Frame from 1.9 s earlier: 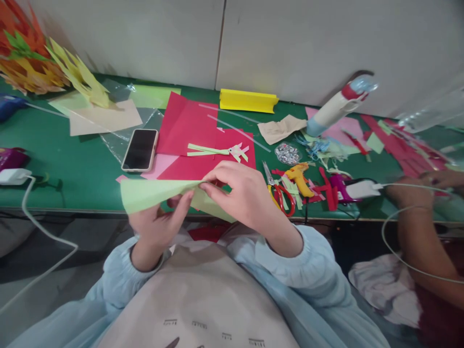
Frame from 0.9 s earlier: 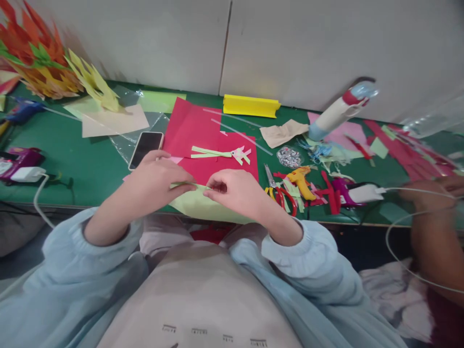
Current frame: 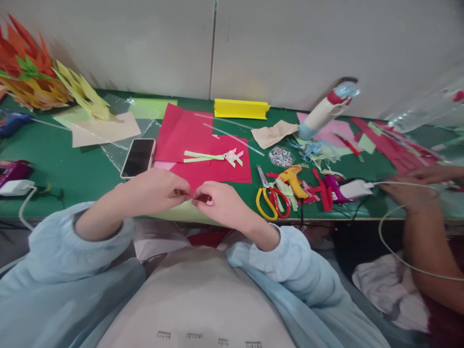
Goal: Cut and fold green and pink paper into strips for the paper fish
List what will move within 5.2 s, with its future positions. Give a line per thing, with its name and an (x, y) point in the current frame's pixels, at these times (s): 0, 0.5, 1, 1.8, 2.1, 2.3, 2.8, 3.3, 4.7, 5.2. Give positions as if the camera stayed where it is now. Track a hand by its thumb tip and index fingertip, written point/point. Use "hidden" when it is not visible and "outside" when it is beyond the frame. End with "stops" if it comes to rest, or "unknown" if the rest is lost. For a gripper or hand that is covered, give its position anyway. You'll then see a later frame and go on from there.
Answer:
light green paper sheet: (188, 211) (193, 215) (191, 217) (195, 214) (197, 215) (195, 209) (191, 198) (189, 188) (213, 186) (210, 194)
left hand: (184, 194)/(180, 203) (186, 193)/(181, 202) (196, 197)/(191, 204) (190, 197)/(184, 202) (198, 200)/(191, 203) (193, 196)/(189, 198) (183, 196)/(184, 195) (175, 197)/(183, 194) (216, 200)/(221, 178) (219, 190)/(217, 192)
right hand: (195, 201)/(194, 203) (204, 207)/(203, 207) (200, 204)/(202, 205) (207, 209)/(209, 208) (205, 204)/(207, 205) (209, 205)/(210, 201) (214, 207)/(216, 195) (212, 200)/(219, 185) (229, 186)/(228, 193) (226, 185)/(230, 190)

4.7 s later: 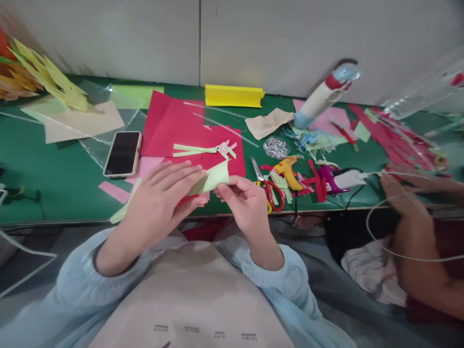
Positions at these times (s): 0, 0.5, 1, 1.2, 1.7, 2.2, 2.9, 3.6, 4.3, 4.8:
light green paper sheet: (199, 185) (196, 193) (207, 198) (210, 199) (205, 196) (201, 200) (203, 201) (199, 197) (201, 199) (200, 202)
left hand: (203, 199)/(208, 175) (206, 189)/(205, 190) (209, 187)/(203, 198) (210, 187)/(207, 190) (201, 187)/(198, 190) (203, 188)/(199, 191) (209, 182)/(198, 192) (203, 183)/(196, 186) (201, 188)/(195, 194) (205, 185)/(195, 190)
right hand: (217, 184)/(218, 190) (213, 183)/(219, 187) (215, 182)/(215, 182) (217, 178)/(219, 184) (224, 177)/(222, 179) (213, 186)/(213, 185) (215, 180)/(214, 183) (232, 173)/(231, 179) (213, 186)/(212, 187) (214, 182)/(215, 185)

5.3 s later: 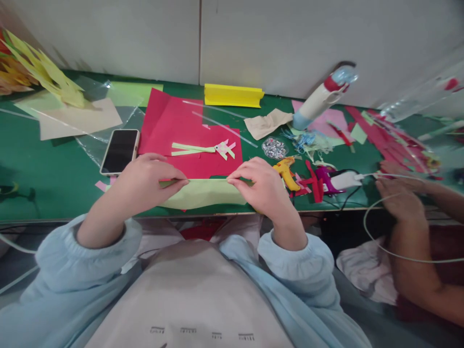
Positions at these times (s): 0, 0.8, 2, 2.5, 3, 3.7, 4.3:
light green paper sheet: (197, 194) (202, 196) (192, 198) (194, 208) (195, 211) (196, 208) (203, 214)
left hand: (185, 179)/(182, 186) (168, 173)/(164, 175) (162, 188)/(161, 190) (177, 183)/(171, 186) (184, 184)/(179, 189) (167, 178)/(161, 182) (198, 193)/(196, 198)
right hand: (229, 178)/(229, 184) (243, 177)/(241, 180) (211, 185)/(206, 188) (200, 185)/(203, 192) (200, 188)/(198, 193) (222, 186)/(221, 190) (213, 189)/(212, 195)

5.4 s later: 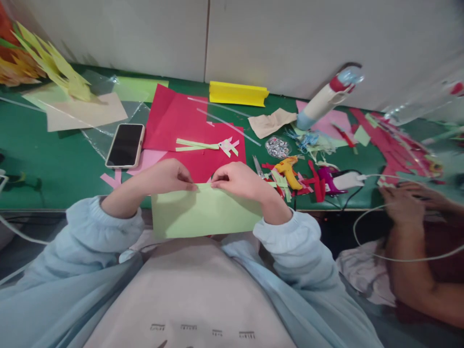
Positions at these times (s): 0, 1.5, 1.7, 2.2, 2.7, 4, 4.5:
light green paper sheet: (205, 209) (197, 194) stops
left hand: (196, 187)/(186, 193) (191, 194)/(197, 180) (189, 193)/(198, 179) (188, 193)/(197, 179) (191, 193)/(196, 180) (188, 178)/(192, 177) (187, 178)/(191, 179)
right hand: (212, 185)/(211, 187) (201, 194)/(214, 179) (210, 194)/(227, 180) (217, 191)/(229, 179) (200, 189)/(209, 175) stops

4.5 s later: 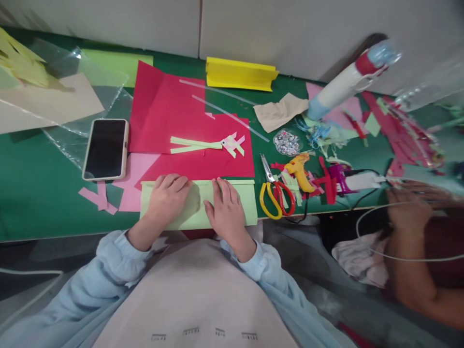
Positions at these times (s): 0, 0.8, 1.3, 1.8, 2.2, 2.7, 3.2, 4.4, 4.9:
left hand: (187, 187)/(192, 186) (188, 200)/(195, 187) (194, 200)/(198, 185) (180, 200)/(179, 182) (179, 203)/(178, 182) (170, 201)/(159, 183) (171, 203)/(158, 183) (171, 204)/(169, 184) (172, 205)/(168, 183)
right hand: (206, 201)/(213, 180) (207, 200)/(210, 181) (201, 199)/(201, 182) (202, 199)/(201, 181) (202, 199)/(202, 181) (202, 199)/(202, 180) (176, 205)/(177, 186) (209, 198)/(215, 180) (236, 196)/(241, 181)

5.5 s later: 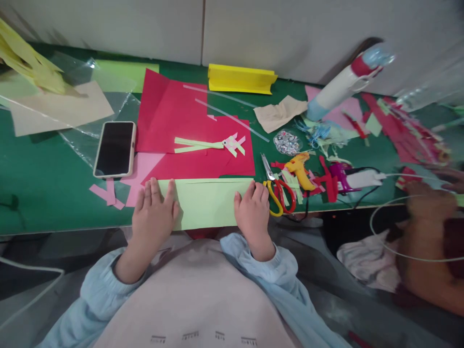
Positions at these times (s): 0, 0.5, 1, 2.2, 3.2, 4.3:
light green paper sheet: (201, 204) (200, 204) (201, 204) (203, 204) (193, 206) (190, 207)
left hand: (175, 202)/(174, 181) (175, 202)/(172, 181) (175, 204)/(173, 187) (193, 197)/(192, 180) (210, 202)/(215, 185) (216, 199)/(223, 184)
right hand: (239, 193)/(253, 181) (240, 200)/(243, 191) (193, 198)/(193, 181) (225, 196)/(233, 180) (244, 185)/(239, 188) (244, 196)/(238, 189)

